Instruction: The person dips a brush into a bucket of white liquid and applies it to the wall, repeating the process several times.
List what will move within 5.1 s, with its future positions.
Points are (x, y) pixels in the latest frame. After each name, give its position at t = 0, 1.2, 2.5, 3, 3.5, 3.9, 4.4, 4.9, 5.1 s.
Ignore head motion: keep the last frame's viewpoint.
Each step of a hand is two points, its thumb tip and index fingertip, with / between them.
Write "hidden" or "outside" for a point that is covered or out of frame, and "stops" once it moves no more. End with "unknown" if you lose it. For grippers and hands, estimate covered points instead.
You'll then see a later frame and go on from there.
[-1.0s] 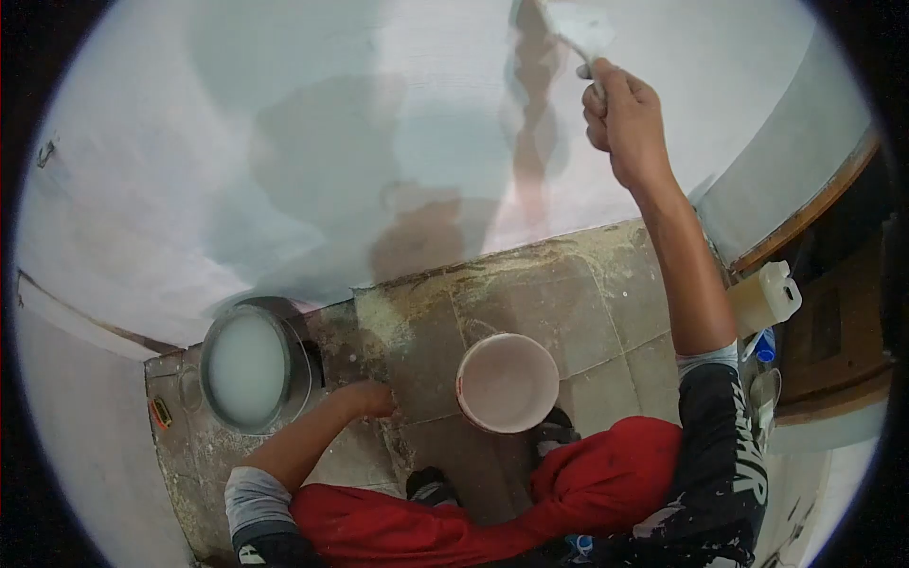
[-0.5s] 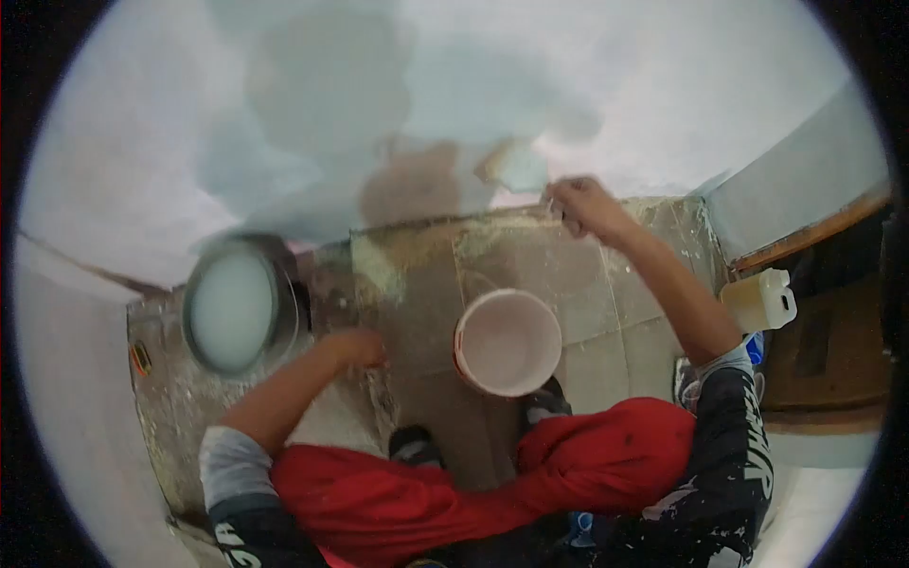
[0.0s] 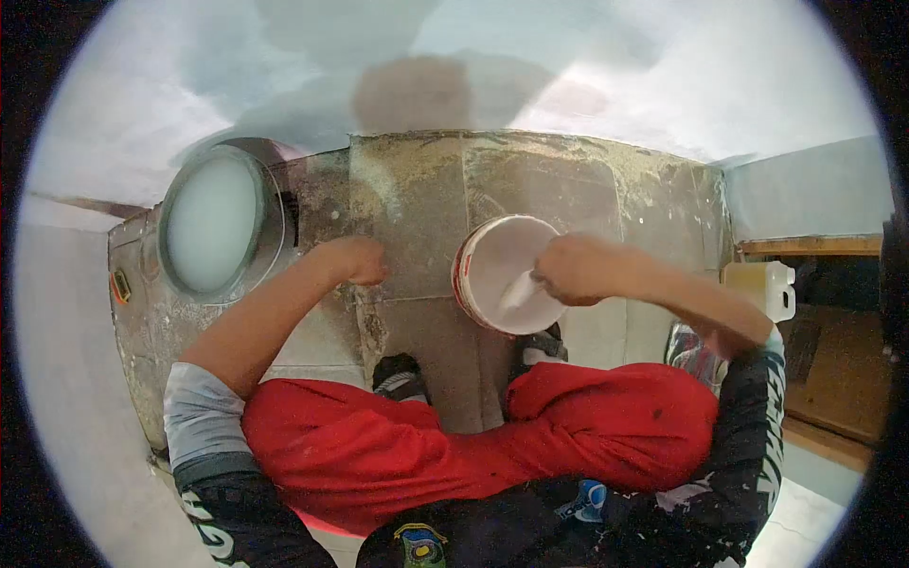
white paint brush: (524, 287) (519, 270) (567, 111) (569, 49) outside (559, 40) outside (494, 91) (506, 18)
right hand: (558, 277)/(554, 276) (546, 264)/(553, 266) (601, 143)/(584, 150) (570, 77)/(571, 84) outside (566, 65)/(560, 77) outside (496, 92)/(493, 96) (516, 27)/(515, 28)

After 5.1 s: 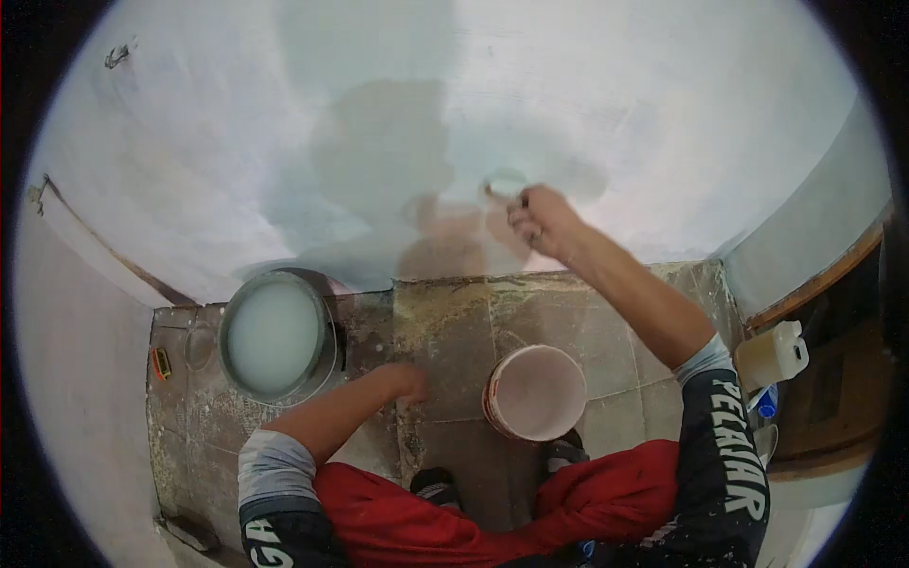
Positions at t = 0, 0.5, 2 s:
white paint brush: (510, 190) (515, 162) (599, 141)
right hand: (518, 196)/(517, 198) (517, 184)/(519, 193) (617, 160)/(615, 168)

